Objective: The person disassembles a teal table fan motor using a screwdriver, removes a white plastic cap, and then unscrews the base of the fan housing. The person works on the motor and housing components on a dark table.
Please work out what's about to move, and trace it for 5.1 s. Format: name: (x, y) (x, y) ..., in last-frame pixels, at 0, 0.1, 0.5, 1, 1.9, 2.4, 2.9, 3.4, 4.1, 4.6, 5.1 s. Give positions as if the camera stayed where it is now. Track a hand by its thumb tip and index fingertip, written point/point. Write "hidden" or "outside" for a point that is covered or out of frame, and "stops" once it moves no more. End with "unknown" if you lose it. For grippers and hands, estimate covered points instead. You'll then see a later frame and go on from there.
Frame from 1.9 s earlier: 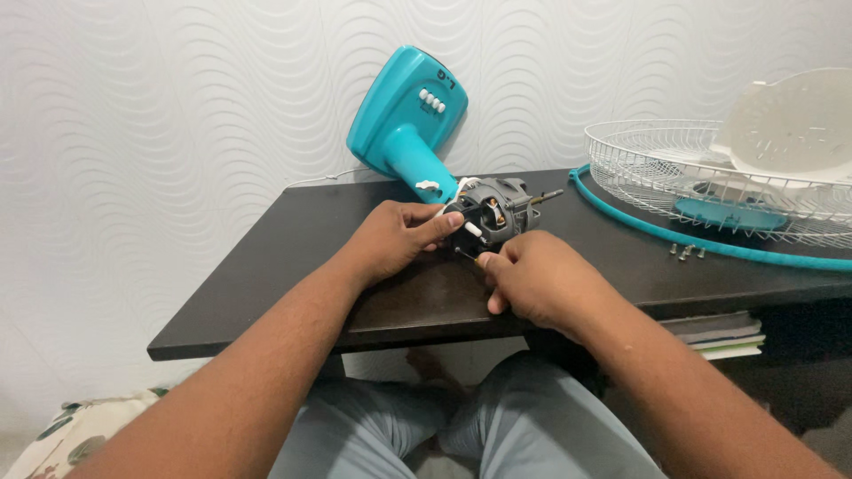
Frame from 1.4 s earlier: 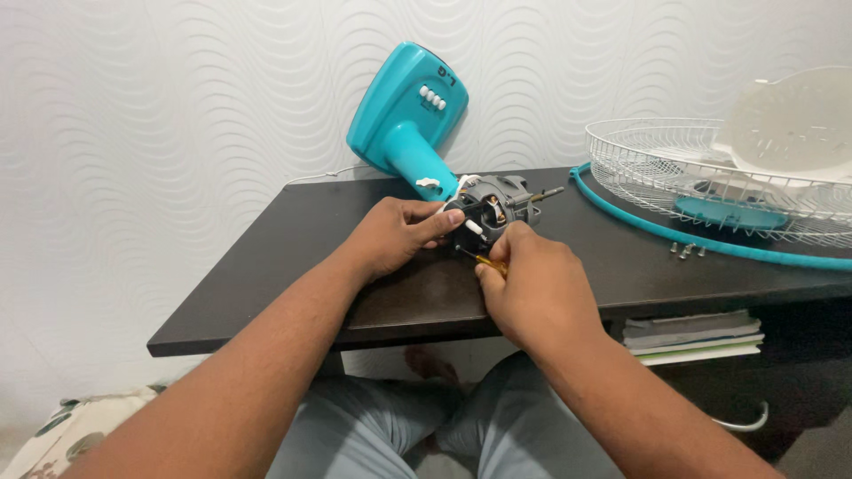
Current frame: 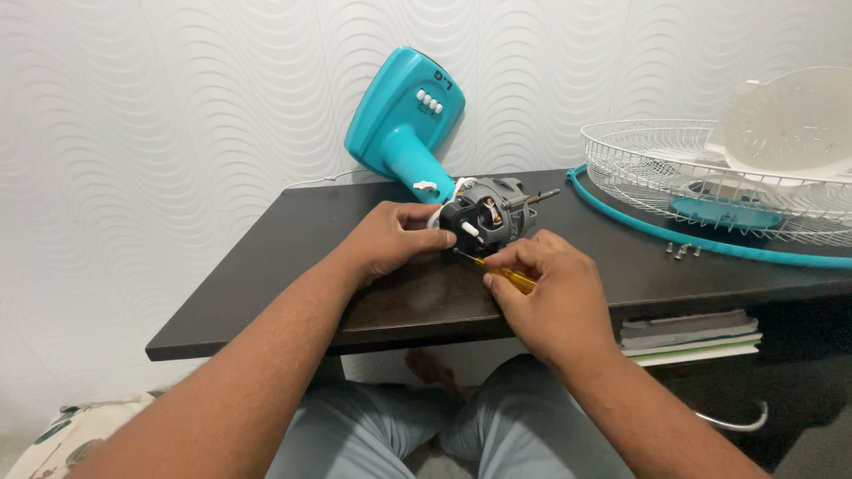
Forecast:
yellow-handled screwdriver: (503, 273) (501, 270) (503, 269) (492, 267) (493, 270) (486, 246) (470, 224) stops
left hand: (452, 241)/(459, 220) (447, 250)/(456, 215) (449, 256)/(457, 217) (448, 259)/(457, 220) (449, 256)/(455, 216) (450, 252)/(457, 215) (443, 247)/(456, 212) (440, 245)/(453, 209) (438, 247)/(444, 193) stops
right hand: (490, 278)/(495, 265) (488, 275)/(497, 261) (490, 270)/(498, 257) (492, 270)/(499, 258) (483, 275)/(491, 261) (482, 261)/(497, 257) (442, 249)/(472, 255) (453, 252)/(471, 253) stops

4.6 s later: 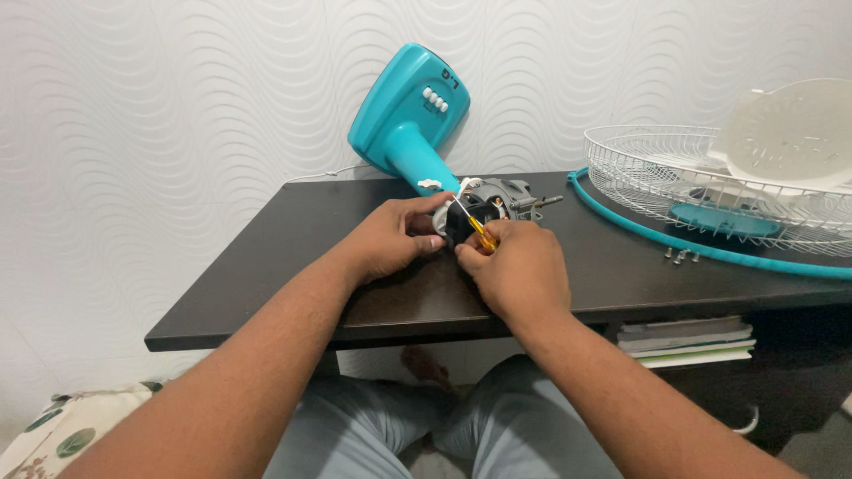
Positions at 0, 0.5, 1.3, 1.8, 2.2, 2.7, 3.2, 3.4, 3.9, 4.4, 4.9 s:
yellow-handled screwdriver: (477, 226) (475, 226) (472, 228) (507, 239) (669, 243) (741, 247) (714, 243) (707, 246) (721, 245) (558, 231) (491, 231)
black plastic gearbox cover: (462, 225) (462, 225) (460, 227) (474, 236) stops
right hand: (459, 250)/(476, 253) (461, 250)/(477, 254) (458, 251)/(482, 255) (499, 259)/(511, 254) (644, 261)/(650, 262) (717, 269)/(727, 270) (701, 265)/(714, 269) (695, 271)/(713, 270) (703, 264)/(715, 274) (543, 241)/(549, 222) (462, 259)/(499, 200)

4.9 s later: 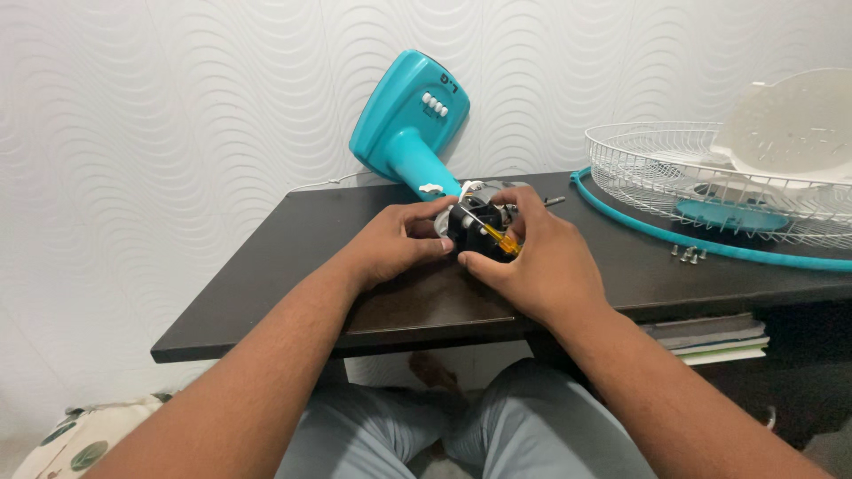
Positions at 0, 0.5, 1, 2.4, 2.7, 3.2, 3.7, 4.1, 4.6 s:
yellow-handled screwdriver: (494, 234) (484, 246) (505, 226) (549, 200) (602, 204) (594, 239) (572, 255) (580, 243) (605, 218)
black plastic gearbox cover: (482, 237) (482, 235) (477, 235) (512, 229) (563, 206) (583, 250) hidden hidden hidden
right hand: (465, 263)/(501, 203) (470, 267)/(504, 215) (489, 234)/(503, 223) (530, 210)/(523, 219) (560, 204)/(576, 195) (601, 261)/(603, 238) (574, 268)/(571, 238) (574, 257)/(590, 238) (592, 223)/(605, 231)

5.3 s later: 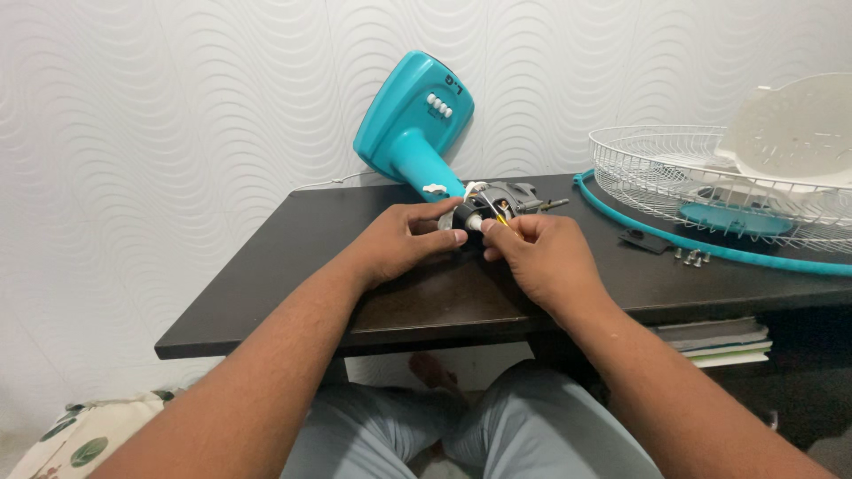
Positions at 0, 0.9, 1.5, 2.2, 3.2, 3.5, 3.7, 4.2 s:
yellow-handled screwdriver: (499, 216) (535, 220) (541, 209) (525, 219) (631, 232) (645, 219) (665, 227) (707, 221)
white plastic shaft pin: (478, 224) (497, 225) (497, 231) (484, 239) (620, 233) (604, 231) (592, 228) (592, 228)
white plastic gear: (473, 221) (496, 225) (497, 231) (482, 239) (473, 223) (474, 220) (493, 220) (598, 253)
left hand: (461, 239)/(460, 200) (461, 241)/(460, 200) (449, 200)/(434, 215) (482, 259)/(477, 228) (477, 242)/(472, 208) (477, 239)/(471, 206) (493, 237)/(490, 200) (593, 269)/(583, 260)
right hand: (483, 223)/(491, 252) (517, 233)/(529, 253) (530, 227)/(530, 249) (519, 233)/(520, 258) (619, 246)/(636, 239) (626, 234)/(645, 232) (642, 244)/(650, 254) (683, 246)/(669, 248)

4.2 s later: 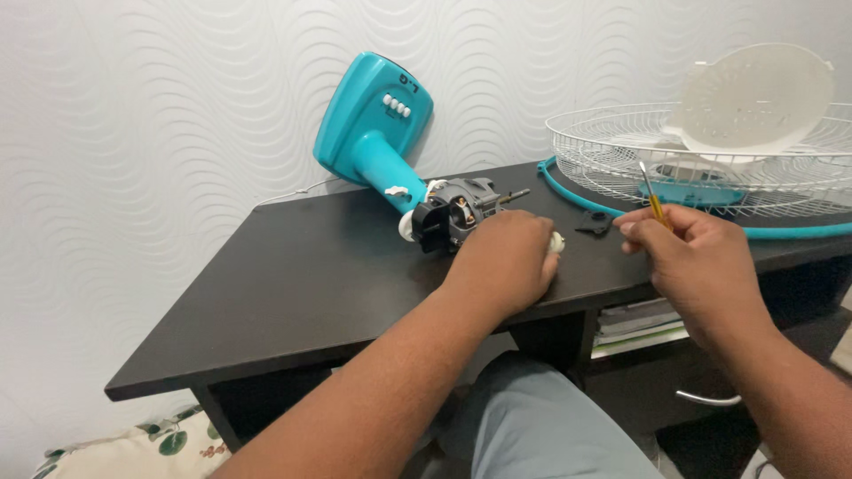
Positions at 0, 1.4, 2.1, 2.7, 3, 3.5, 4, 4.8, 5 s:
yellow-handled screwdriver: (655, 202) (658, 231) (653, 233) (591, 208) (518, 193) (515, 192) (619, 171) (622, 182) (617, 184)
white plastic shaft pin: (524, 226) (524, 226) (524, 226) (524, 226) (524, 226) (557, 210) (580, 199) (581, 225) (580, 234)
white plastic gear: (555, 243) (604, 231) stops
left hand: (552, 260)/(542, 251) (569, 239)/(559, 227) (592, 241)/(542, 218) (565, 254)/(552, 254) (454, 216)/(458, 202) (410, 218)/(409, 197) (414, 218)/(412, 203) stops
right hand: (634, 229)/(623, 231) (638, 245)/(646, 261) (633, 249)/(639, 255) (584, 220)/(595, 235) (518, 216)/(524, 204) (517, 213)/(531, 183) (608, 198)/(621, 193) (619, 207)/(627, 200) (610, 206)/(617, 200)

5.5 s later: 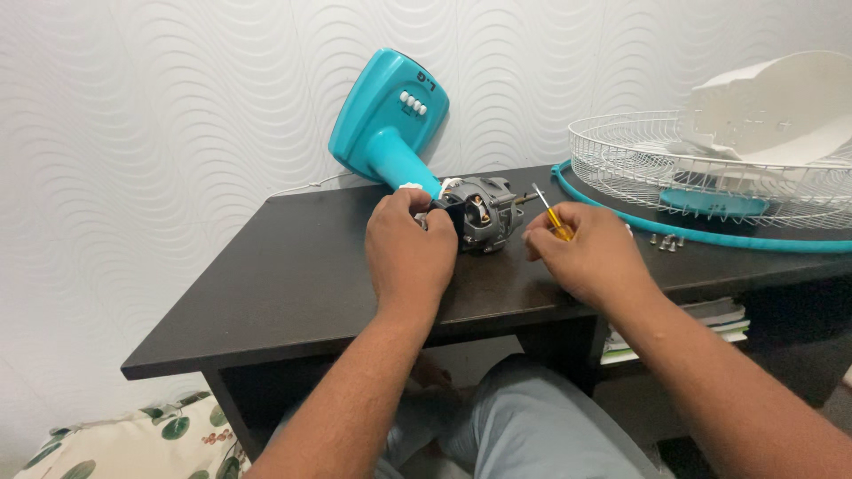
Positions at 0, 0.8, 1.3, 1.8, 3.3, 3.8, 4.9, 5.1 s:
yellow-handled screwdriver: (554, 218) (519, 227) (517, 231) (537, 228) (549, 192) (545, 197) (522, 193) (496, 198)
teal table fan body with motor: (409, 168) (409, 167) (409, 167) (408, 168) (398, 173) (357, 193) (358, 195) (370, 190)
left hand: (429, 212)/(424, 199) (425, 217)/(416, 210) (424, 215)/(416, 216) (416, 218)/(427, 218) (444, 237)/(465, 221) (439, 225)/(456, 217) (281, 205)/(228, 182) (298, 207)/(250, 205)
right hand: (540, 228)/(536, 238) (525, 239)/(508, 238) (521, 244)/(507, 238) (544, 214)/(517, 234) (467, 226)/(563, 216) (498, 222)/(553, 213) (508, 199)/(531, 200) (487, 204)/(504, 214)

